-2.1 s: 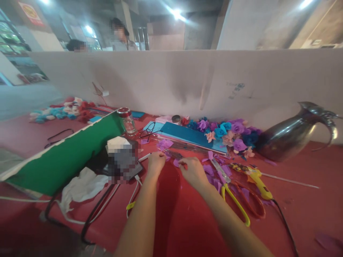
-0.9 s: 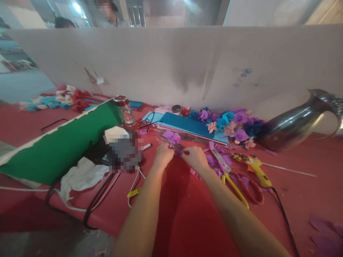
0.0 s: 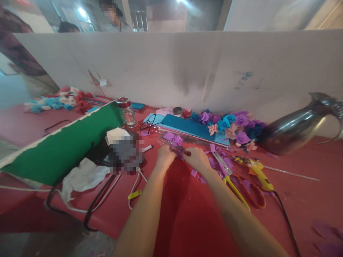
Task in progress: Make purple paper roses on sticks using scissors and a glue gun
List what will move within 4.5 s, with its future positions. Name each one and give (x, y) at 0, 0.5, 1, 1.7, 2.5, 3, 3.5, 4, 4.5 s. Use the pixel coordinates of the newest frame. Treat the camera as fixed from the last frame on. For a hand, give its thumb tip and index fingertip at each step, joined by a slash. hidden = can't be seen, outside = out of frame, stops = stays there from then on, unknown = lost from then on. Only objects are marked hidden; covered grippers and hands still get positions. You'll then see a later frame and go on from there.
purple paper rose on a stick: (177, 141) (177, 142) (178, 142) (177, 141) (195, 144) (195, 145) (171, 138) (174, 140) (178, 142)
purple paper petal: hidden hidden hidden hidden (196, 154) (198, 160) (174, 151) (177, 154) hidden
left hand: (177, 155)/(176, 152) (179, 155)/(177, 151) (178, 155)/(178, 151) (177, 154)/(177, 151) (201, 162)/(196, 156) (202, 160)/(198, 158) (175, 148)/(174, 148) (176, 151)/(177, 149) (180, 154)/(178, 151)
right hand: (185, 155)/(183, 157) (185, 157)/(182, 156) (186, 157)/(183, 157) (184, 157)/(183, 157) (198, 159)/(199, 159) (205, 157)/(202, 159) (203, 158)/(197, 154) (193, 158)/(189, 158) (193, 157)/(191, 157)

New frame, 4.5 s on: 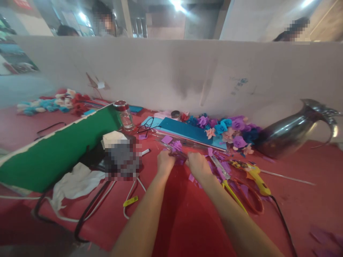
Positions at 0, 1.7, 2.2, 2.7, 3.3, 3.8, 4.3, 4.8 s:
purple paper rose on a stick: (176, 146) (186, 151) (183, 155) (183, 156) (185, 159) (184, 158) (188, 146) (197, 152)
yellow glue gun: (255, 174) (257, 170) (233, 181) (208, 181) (208, 180) (221, 174) (244, 176) (270, 178)
purple paper petal: hidden (187, 170) (184, 171) (182, 172) (182, 171) (183, 172) (194, 161) (210, 161)
left hand: (178, 158)/(176, 155) (191, 165)/(185, 164) (185, 169)/(182, 166) (182, 170)/(181, 168) (180, 174)/(180, 169) (181, 173)/(180, 168) (193, 162)/(190, 159) (200, 161)/(198, 151)
right hand: (191, 161)/(188, 162) (253, 171)/(259, 180) (221, 185)/(218, 189) (202, 188)/(202, 192) (202, 184)/(202, 183) (216, 179)/(216, 189) unknown

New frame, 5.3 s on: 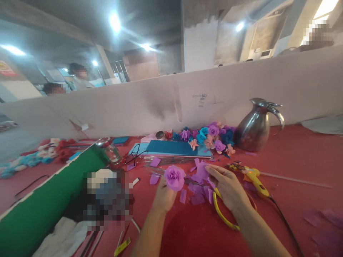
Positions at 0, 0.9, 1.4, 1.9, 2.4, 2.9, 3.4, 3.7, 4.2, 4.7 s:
purple paper rose on a stick: (174, 177) (178, 166) (178, 169) (178, 169) (179, 170) (178, 171) (177, 172) (178, 173) (181, 173) (184, 175)
purple paper petal: (202, 171) (206, 167) (197, 163) (192, 164) (188, 163) (188, 166) (188, 170) (189, 174) (191, 174) hidden
left hand: (184, 177)/(180, 178) (186, 173)/(186, 178) (187, 172)/(188, 176) (191, 174)/(191, 174) (192, 173)/(192, 171) (189, 173)/(187, 170) (187, 176)/(184, 173) (185, 177)/(185, 175) (186, 180)/(189, 179) (189, 182)/(193, 180)
right hand: (206, 168)/(205, 167) (209, 164)/(206, 163) (203, 161)/(200, 162) (198, 163)/(194, 165) (193, 165)/(189, 168) (192, 170)/(187, 173) (186, 177)/(185, 173) (184, 179)/(184, 172) (185, 178)/(180, 172) (188, 181)/(182, 174)

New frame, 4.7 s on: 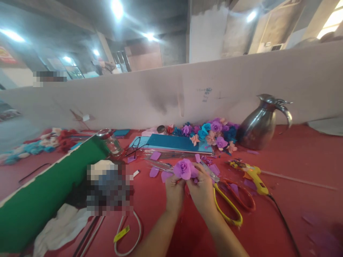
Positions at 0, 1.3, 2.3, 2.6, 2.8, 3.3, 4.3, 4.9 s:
purple paper rose on a stick: (184, 169) (181, 161) (179, 162) (179, 161) (179, 161) (179, 163) (181, 166) (175, 157)
left hand: (189, 177)/(193, 175) (186, 168)/(185, 173) (185, 170)/(186, 170) (186, 169)/(186, 170) (187, 170)/(188, 169) (185, 172)/(186, 173) (188, 173)/(186, 168) (183, 168)/(181, 171)
right hand: (188, 176)/(182, 168) (188, 170)/(189, 169) (187, 169)/(184, 169) (189, 167)/(187, 167) (190, 167)/(188, 166) (189, 169)/(189, 171) (186, 171)/(185, 173) (190, 170)/(186, 170)

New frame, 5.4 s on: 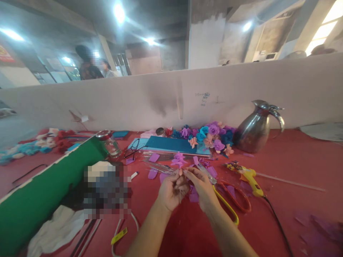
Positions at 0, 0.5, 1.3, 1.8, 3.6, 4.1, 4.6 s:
purple paper rose on a stick: (179, 160) (187, 162) (186, 168) (188, 171) (181, 177) (179, 163) (175, 162)
left hand: (181, 172)/(180, 174) (185, 172)/(185, 175) (187, 174)/(187, 170) (187, 175)/(187, 172) unknown
right hand: (184, 170)/(183, 171) (186, 171)/(187, 176) (184, 174)/(182, 167) (184, 179)/(182, 173) (193, 168)/(192, 177) (193, 167)/(190, 167) (190, 170)/(189, 170)

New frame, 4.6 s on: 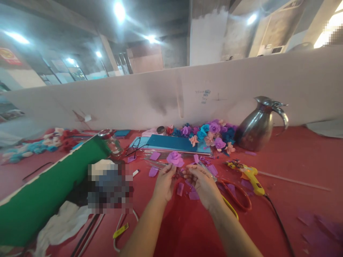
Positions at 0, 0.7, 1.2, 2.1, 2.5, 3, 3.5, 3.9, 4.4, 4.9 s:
purple paper rose on a stick: (175, 160) (183, 166) (179, 167) (179, 168) (175, 171) (167, 169) (172, 169) (165, 161) (168, 165) (162, 162)
yellow-handled scissors: (222, 198) (222, 198) (222, 198) (222, 198) (222, 198) (222, 198) (222, 198) (222, 198) (216, 192) (214, 184)
left hand: (179, 166)/(178, 169) (183, 170)/(185, 169) (182, 171)/(180, 167) (181, 173)/(180, 168) (177, 171)/(176, 169) (170, 166)/(168, 167) (175, 170)/(170, 164) (170, 166)/(163, 163) (173, 167)/(166, 158) (169, 165)/(164, 166)
right hand: (189, 168)/(188, 168) (190, 168)/(190, 170) (191, 168)/(189, 169) (188, 171)/(189, 169) (185, 174)/(186, 170) (185, 174)/(182, 172) (192, 169)/(190, 166) (226, 203)/(216, 187) (227, 194)/(221, 189) (216, 184)/(216, 179)

